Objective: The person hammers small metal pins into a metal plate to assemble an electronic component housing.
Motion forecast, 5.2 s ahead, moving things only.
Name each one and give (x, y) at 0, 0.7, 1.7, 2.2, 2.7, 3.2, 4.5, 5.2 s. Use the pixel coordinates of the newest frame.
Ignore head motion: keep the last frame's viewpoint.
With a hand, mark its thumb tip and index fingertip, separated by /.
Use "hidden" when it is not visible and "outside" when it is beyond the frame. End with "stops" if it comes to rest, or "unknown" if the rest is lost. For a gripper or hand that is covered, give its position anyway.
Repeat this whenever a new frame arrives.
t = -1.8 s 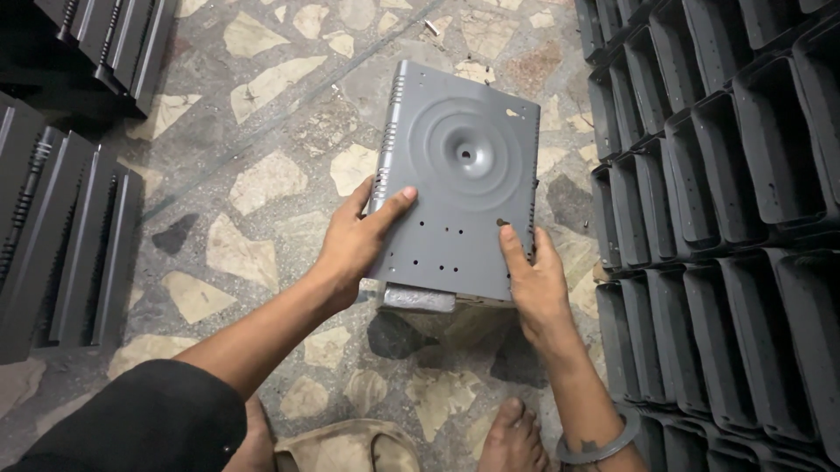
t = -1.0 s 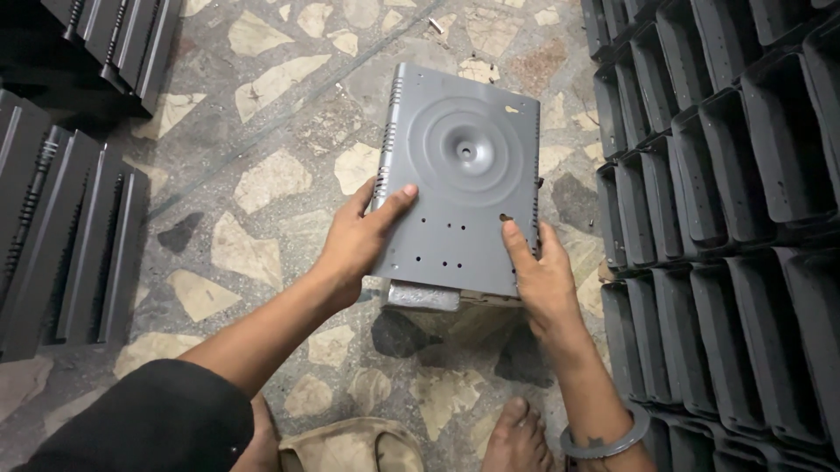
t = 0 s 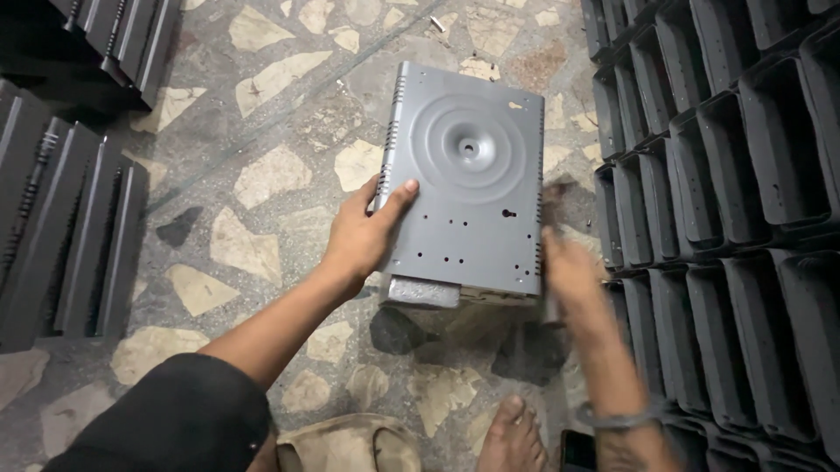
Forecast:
gray metal housing plate: (462, 178) (468, 183) (474, 183) (405, 169) (407, 163) (405, 120) (404, 121) (417, 141)
hammer: (553, 243) hidden (486, 252) (520, 244) (515, 224) stops
left hand: (411, 186)/(403, 185) (415, 188)/(398, 183) (413, 178)/(390, 181) (339, 166)/(346, 177) (337, 161)/(345, 176) (347, 117)/(353, 143) (351, 123)/(353, 147) (366, 156)/(352, 138)
right hand: (547, 243)/(547, 253) (506, 372)/(509, 379) (506, 312)/(512, 311) (533, 275)/(557, 274) (480, 267)/(471, 257) (472, 239)/(478, 221) (465, 247)/(472, 216) (496, 241)/(487, 237)

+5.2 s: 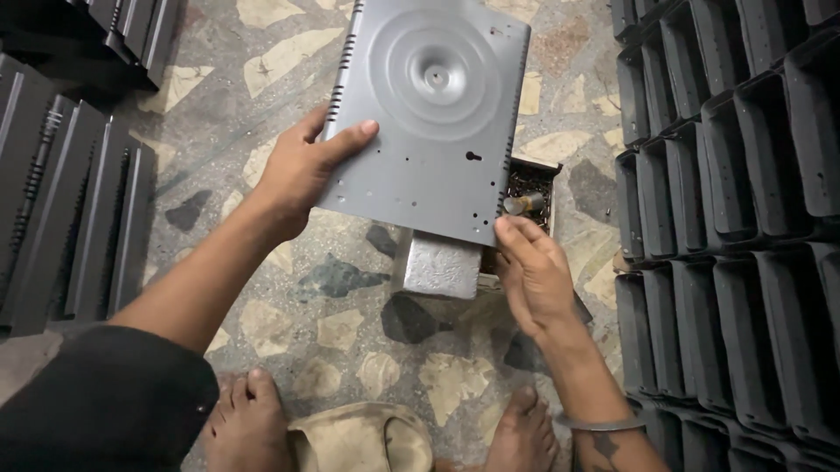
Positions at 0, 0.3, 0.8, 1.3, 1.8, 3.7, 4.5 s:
gray metal housing plate: (425, 115) (426, 117) (426, 118) (428, 116) (429, 116) (414, 114) (302, 25)
hammer: (528, 207) (528, 207) (528, 207) (528, 207) (528, 207) (546, 288) (515, 237)
left hand: (370, 129)/(356, 111) (371, 127)/(358, 105) (373, 126)/(359, 108) (375, 124)/(356, 103) (376, 125)/(352, 103) (369, 130)/(345, 106) outside
right hand: (506, 224)/(496, 219) (502, 224)/(491, 218) (501, 222)/(492, 219) (502, 221)/(494, 220) (500, 224)/(488, 221) (533, 349)/(542, 355) (516, 268)/(532, 251)

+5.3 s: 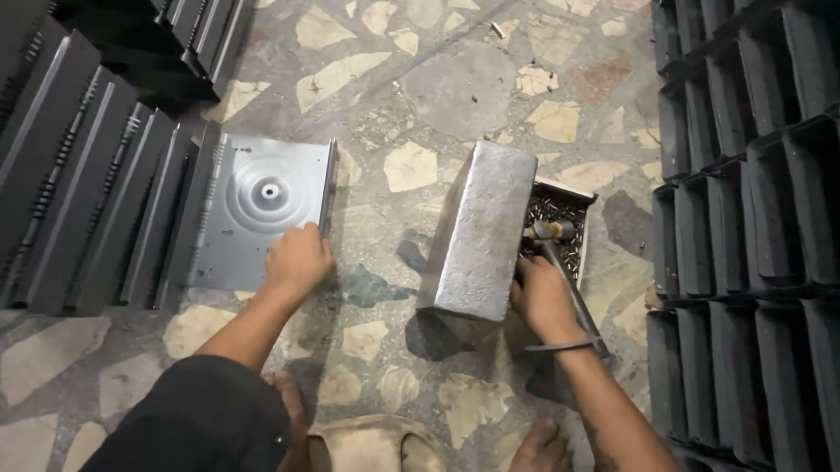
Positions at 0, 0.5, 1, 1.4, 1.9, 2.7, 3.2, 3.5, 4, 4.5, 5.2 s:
gray metal housing plate: (262, 212) (254, 231) (227, 214) (195, 203) (187, 194) (250, 194) stops
row of nested gray metal plates: (92, 194) (72, 192) (63, 180) (32, 173) (53, 169) (129, 198) stops
small metal pin: hidden hidden hidden hidden hidden (535, 215) (483, 239) (479, 227) hidden hidden (471, 230)
small metal pin: hidden hidden hidden hidden hidden hidden (514, 228) (504, 237) (503, 241) (503, 241) (510, 237)
left hand: (329, 240)/(312, 240) (320, 260)/(304, 250) (292, 247)/(275, 238) (263, 233)/(241, 223) (249, 226)/(232, 215) (358, 184)/(337, 160) (476, 249)/(484, 215) (476, 232)/(474, 219) (468, 234)/(461, 227) (468, 233)/(465, 227) (480, 247)/(461, 186)
right hand: (515, 281)/(516, 269) (515, 281)/(518, 272) (514, 280)/(520, 270) (518, 280)/(521, 272) (516, 277)/(513, 262) (542, 221)/(546, 208) (521, 229)/(516, 214) (507, 242)/(506, 228) (503, 248)/(508, 211) (502, 246)/(513, 205) outside

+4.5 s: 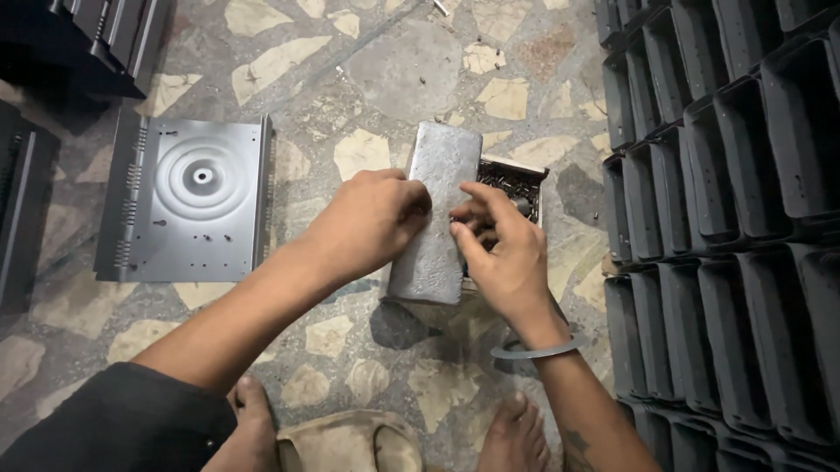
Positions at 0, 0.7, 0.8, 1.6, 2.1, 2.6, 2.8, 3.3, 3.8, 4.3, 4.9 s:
gray metal housing plate: hidden outside outside outside (486, 112) (462, 166) stops
left hand: (422, 217)/(419, 211) (434, 229)/(411, 170) (432, 225)/(412, 169) (455, 182)/(451, 159) (412, 133)/(416, 135) (417, 164)/(406, 162) (420, 164)/(405, 163) (423, 165)/(412, 166) (423, 165)/(410, 164) (422, 165)/(414, 167) (421, 165)/(417, 168)
right hand: (456, 227)/(464, 185) outside outside (521, 400)/(527, 404) (549, 240)/(553, 196) (503, 256)/(500, 228) stops

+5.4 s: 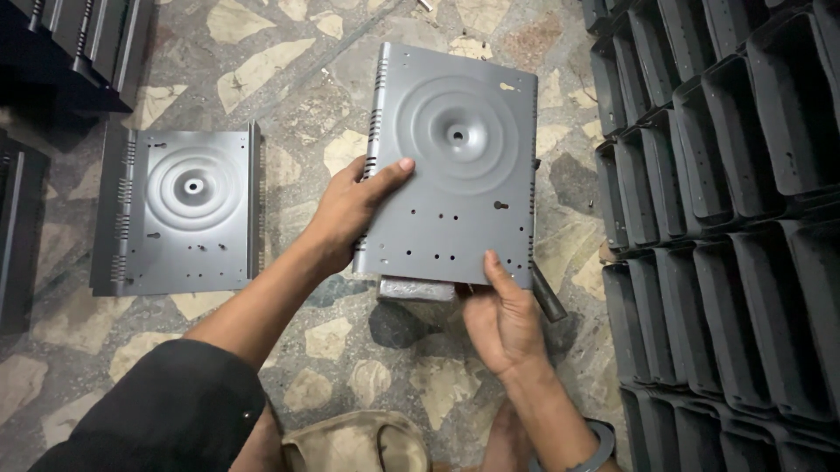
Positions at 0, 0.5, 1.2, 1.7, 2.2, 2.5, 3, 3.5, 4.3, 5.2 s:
hammer: (547, 296) (547, 296) (547, 296) (547, 296) (547, 296) (539, 276) (675, 143) hidden hidden hidden
right hand: (491, 256)/(486, 229) (489, 256)/(484, 231) (494, 254)/(486, 227) (494, 256)/(484, 228) (550, 278)/(561, 257) (537, 282)/(546, 260) (623, 228)/(608, 195) (524, 327)/(526, 329) (555, 399)/(573, 376) (516, 311)/(530, 298)

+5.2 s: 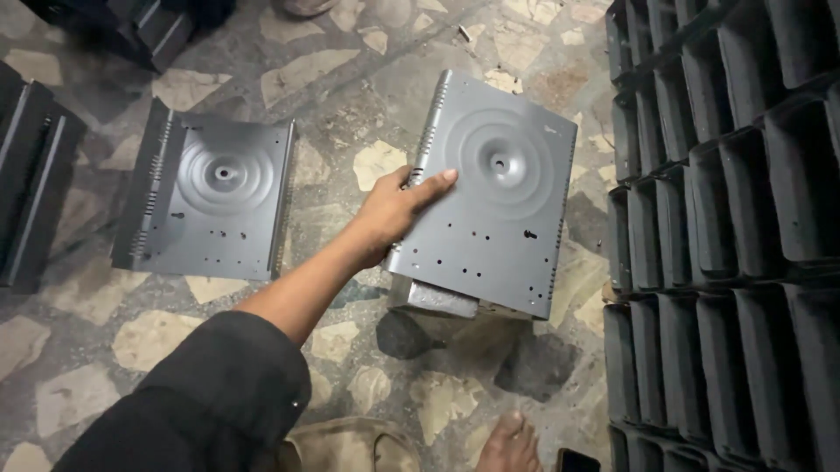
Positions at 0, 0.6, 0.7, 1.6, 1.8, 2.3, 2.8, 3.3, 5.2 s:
gray metal housing plate: (488, 195) (489, 192) (475, 195) (448, 177) (435, 144) (440, 137) (447, 152) (448, 158) (442, 160)
hammer: hidden (678, 285) (671, 309) (538, 238) (538, 238) (538, 238) (538, 238) (538, 238) (561, 343)
left hand: (450, 176)/(437, 184) (448, 170)/(434, 184) (434, 168)/(430, 189) (400, 178)/(375, 202) (393, 147)/(364, 170) (400, 137)/(383, 163) (404, 169)/(380, 168) (408, 175)/(383, 168) (405, 180)/(380, 174)
right hand: (537, 335)/(549, 324) (593, 353)/(597, 346) (610, 323)/(616, 313) (514, 262)/(512, 266) (531, 244)/(534, 239) (498, 270)/(513, 251) (525, 264)/(519, 250) (514, 268)/(511, 255) (552, 396)/(565, 400)

